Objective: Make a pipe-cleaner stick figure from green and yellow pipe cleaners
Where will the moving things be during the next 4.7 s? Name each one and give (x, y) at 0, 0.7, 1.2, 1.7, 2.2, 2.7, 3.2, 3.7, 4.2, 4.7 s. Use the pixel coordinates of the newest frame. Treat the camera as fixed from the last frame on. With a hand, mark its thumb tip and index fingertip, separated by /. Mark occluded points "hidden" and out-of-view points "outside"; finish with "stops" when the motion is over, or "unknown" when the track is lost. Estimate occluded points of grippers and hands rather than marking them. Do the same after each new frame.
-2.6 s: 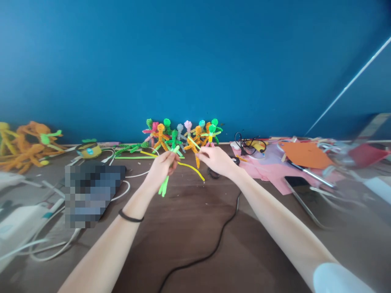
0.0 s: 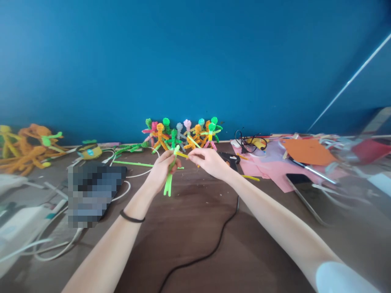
folded light green pipe cleaners: (171, 172) (176, 171) (174, 171) (178, 171) (181, 173) (181, 174) (181, 175) (180, 171) (182, 159) (179, 173)
left hand: (177, 157)/(177, 158) (180, 155)/(177, 159) (180, 155)/(177, 157) (183, 156)/(180, 156) (184, 159)/(186, 157) (184, 161)/(185, 158) (185, 163)/(186, 157) (187, 157)/(186, 160) (184, 161)/(186, 162) (184, 160)/(184, 159)
right hand: (190, 158)/(188, 162) (187, 159)/(192, 164) (186, 160)/(191, 165) (187, 160)/(189, 161) (185, 162)/(191, 161) (187, 160)/(188, 156) (187, 162)/(188, 157) (187, 161)/(188, 157) (185, 163)/(187, 159) (184, 163)/(187, 158)

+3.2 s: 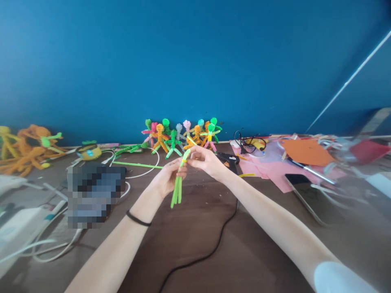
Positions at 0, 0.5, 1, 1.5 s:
folded light green pipe cleaners: (180, 176) (180, 172) (181, 160) (178, 174)

